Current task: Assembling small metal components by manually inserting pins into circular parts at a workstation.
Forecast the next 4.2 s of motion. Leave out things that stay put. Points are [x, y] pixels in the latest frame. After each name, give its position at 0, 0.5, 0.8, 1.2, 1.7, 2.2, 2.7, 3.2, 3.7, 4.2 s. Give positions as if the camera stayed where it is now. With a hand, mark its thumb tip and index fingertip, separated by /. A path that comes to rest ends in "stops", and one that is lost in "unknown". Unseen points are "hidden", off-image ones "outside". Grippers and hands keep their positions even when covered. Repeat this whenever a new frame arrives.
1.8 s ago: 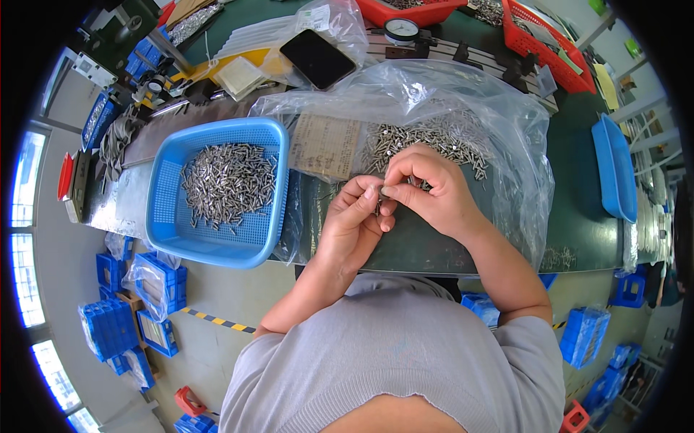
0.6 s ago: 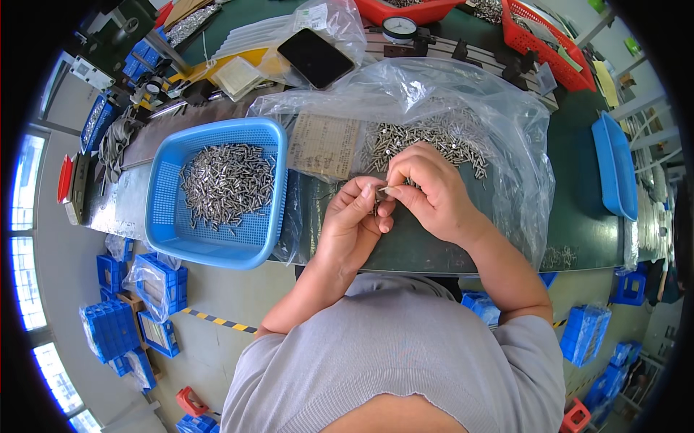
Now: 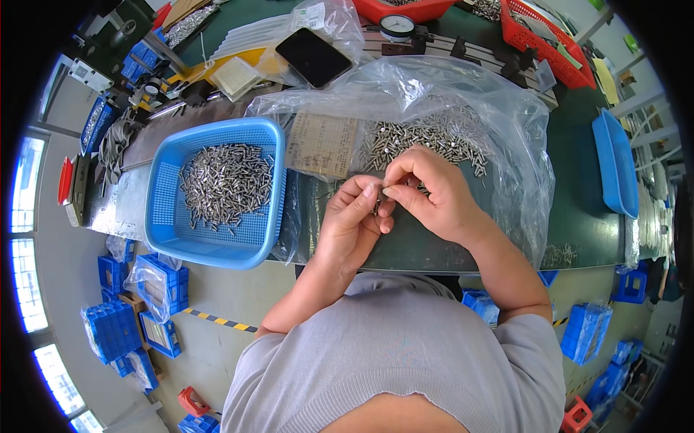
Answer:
right hand: [392, 191]/[400, 183] [393, 189]/[397, 180] [391, 191]/[397, 180] [393, 195]/[397, 181] [413, 180]/[412, 172] [407, 189]/[407, 182] [392, 186]/[397, 186] [387, 192]/[394, 191] [386, 196]/[392, 186] [412, 175]/[413, 167]

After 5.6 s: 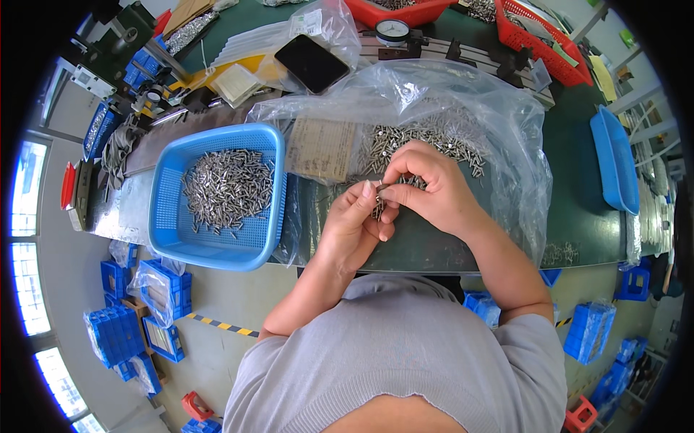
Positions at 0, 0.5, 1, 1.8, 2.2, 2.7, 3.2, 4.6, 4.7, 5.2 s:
small metal pin: hidden hidden hidden hidden hidden hidden [400, 171] [384, 192] [383, 193] hidden
left hand: [369, 184]/[387, 190] [361, 182]/[378, 176] [362, 184]/[377, 180] [369, 186]/[380, 189] [366, 183]/[384, 185] [360, 186]/[373, 181] [359, 185]/[372, 182] [372, 189]/[384, 189] [372, 190]/[386, 192] [360, 183]/[376, 180]
right hand: [389, 193]/[395, 182] [420, 185]/[420, 174] [403, 182]/[408, 176] [390, 194]/[393, 188] [395, 194]/[396, 182] [413, 193]/[410, 183] [407, 176]/[409, 170] [386, 197]/[390, 189] [387, 200]/[391, 190] [412, 175]/[412, 168]

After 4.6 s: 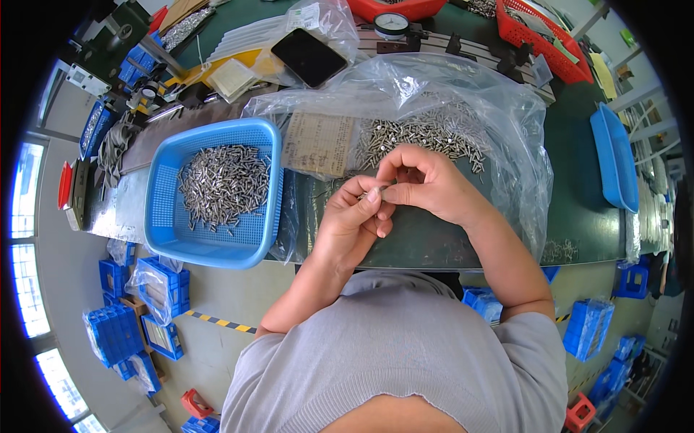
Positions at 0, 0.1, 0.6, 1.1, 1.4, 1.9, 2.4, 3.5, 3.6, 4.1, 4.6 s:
left hand: [371, 185]/[383, 186] [371, 186]/[385, 189] [359, 178]/[375, 176] [360, 180]/[375, 178] [364, 181]/[379, 178] [368, 183]/[382, 182] [365, 179]/[384, 185] [355, 179]/[373, 171] [355, 180]/[373, 173] [364, 182]/[378, 178] [366, 185]/[379, 182]
right hand: [385, 193]/[389, 185] [386, 196]/[390, 186] [412, 171]/[412, 164] [408, 179]/[407, 172] [398, 179]/[401, 179] [393, 189]/[396, 187] [392, 191]/[386, 176] [398, 181]/[400, 177] [398, 176]/[400, 174] [390, 179]/[395, 179] [390, 187]/[394, 186]

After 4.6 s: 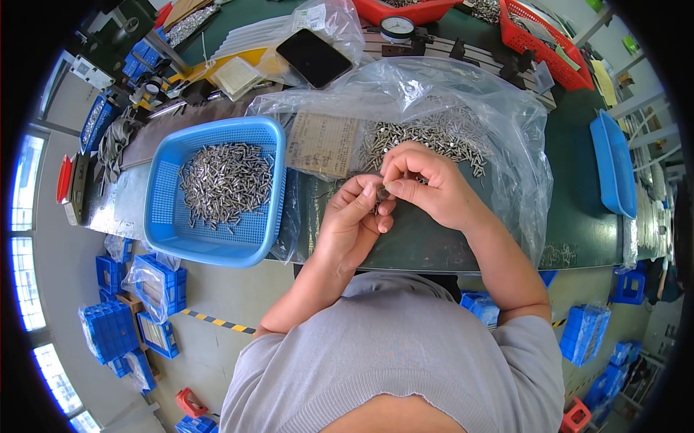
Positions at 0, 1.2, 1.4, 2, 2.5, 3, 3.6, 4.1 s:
left hand: [367, 185]/[380, 183] [359, 176]/[377, 176] [355, 173]/[375, 173] [359, 178]/[377, 176] [364, 181]/[377, 182] [365, 181]/[379, 184] [358, 177]/[377, 174] [356, 178]/[375, 173]
right hand: [391, 188]/[395, 186] [408, 164]/[409, 158] [413, 170]/[410, 160] [399, 185]/[401, 179] [394, 179]/[392, 178] [384, 191]/[387, 184] [408, 172]/[406, 164] [398, 184]/[401, 175]

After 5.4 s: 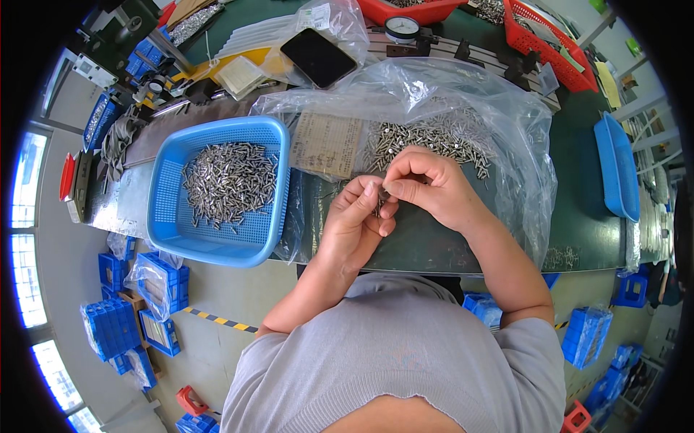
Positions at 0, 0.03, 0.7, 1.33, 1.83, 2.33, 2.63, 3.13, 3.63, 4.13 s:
small round metal ring part: [383, 192] [383, 192] [385, 188] [375, 185] [381, 190] [383, 195] [391, 196] [368, 183] [365, 184] [376, 189]
handful of metal pins: [378, 208] [378, 208] [381, 206] [371, 202] [376, 205] [378, 210] [373, 207] [365, 202] [362, 202] [372, 206]
left hand: [369, 183]/[384, 186] [369, 183]/[384, 186] [368, 182]/[387, 184] [358, 180]/[375, 178] [365, 183]/[379, 182] [370, 184]/[381, 185] [378, 187]/[389, 190] [350, 179]/[370, 175] [345, 181]/[364, 175] [360, 184]/[376, 183]
right hand: [392, 185]/[393, 186] [392, 185]/[393, 186] [394, 190]/[398, 179] [401, 179]/[400, 172] [397, 186]/[399, 182] [396, 198]/[399, 190] [395, 204]/[399, 187] [409, 174]/[408, 164] [397, 190]/[396, 183] [400, 179]/[401, 175]

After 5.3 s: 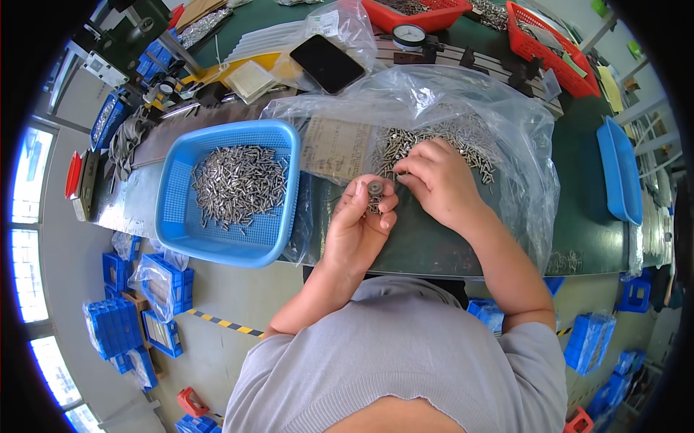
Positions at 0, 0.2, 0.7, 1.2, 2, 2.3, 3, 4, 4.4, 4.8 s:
small round metal ring part: [375, 188] [374, 188] [380, 191] [388, 194] [389, 197] [377, 188] [383, 193] [390, 200] [391, 196] [384, 192]
handful of metal pins: [373, 205] [372, 204] [376, 207] [383, 208] [386, 212] [375, 205] [380, 209] [385, 217] [387, 211] [381, 207]
small metal pin: hidden hidden hidden hidden hidden hidden [398, 182] [391, 196] [394, 193] hidden
left hand: [356, 182]/[376, 179] [354, 184]/[374, 181] [362, 186]/[378, 184] [373, 187]/[385, 189] [375, 188]/[391, 189] [358, 183]/[379, 182] [367, 187]/[384, 184] [379, 190]/[388, 192] [377, 186]/[394, 191] [366, 178]/[386, 180]
right hand: [410, 177]/[407, 169] [408, 184]/[405, 176] [409, 183]/[408, 175] [401, 193]/[402, 186] [399, 199]/[400, 186] [407, 179]/[406, 171] [407, 182]/[407, 181] [398, 202]/[402, 193] [404, 199]/[407, 186] [403, 193]/[402, 181]

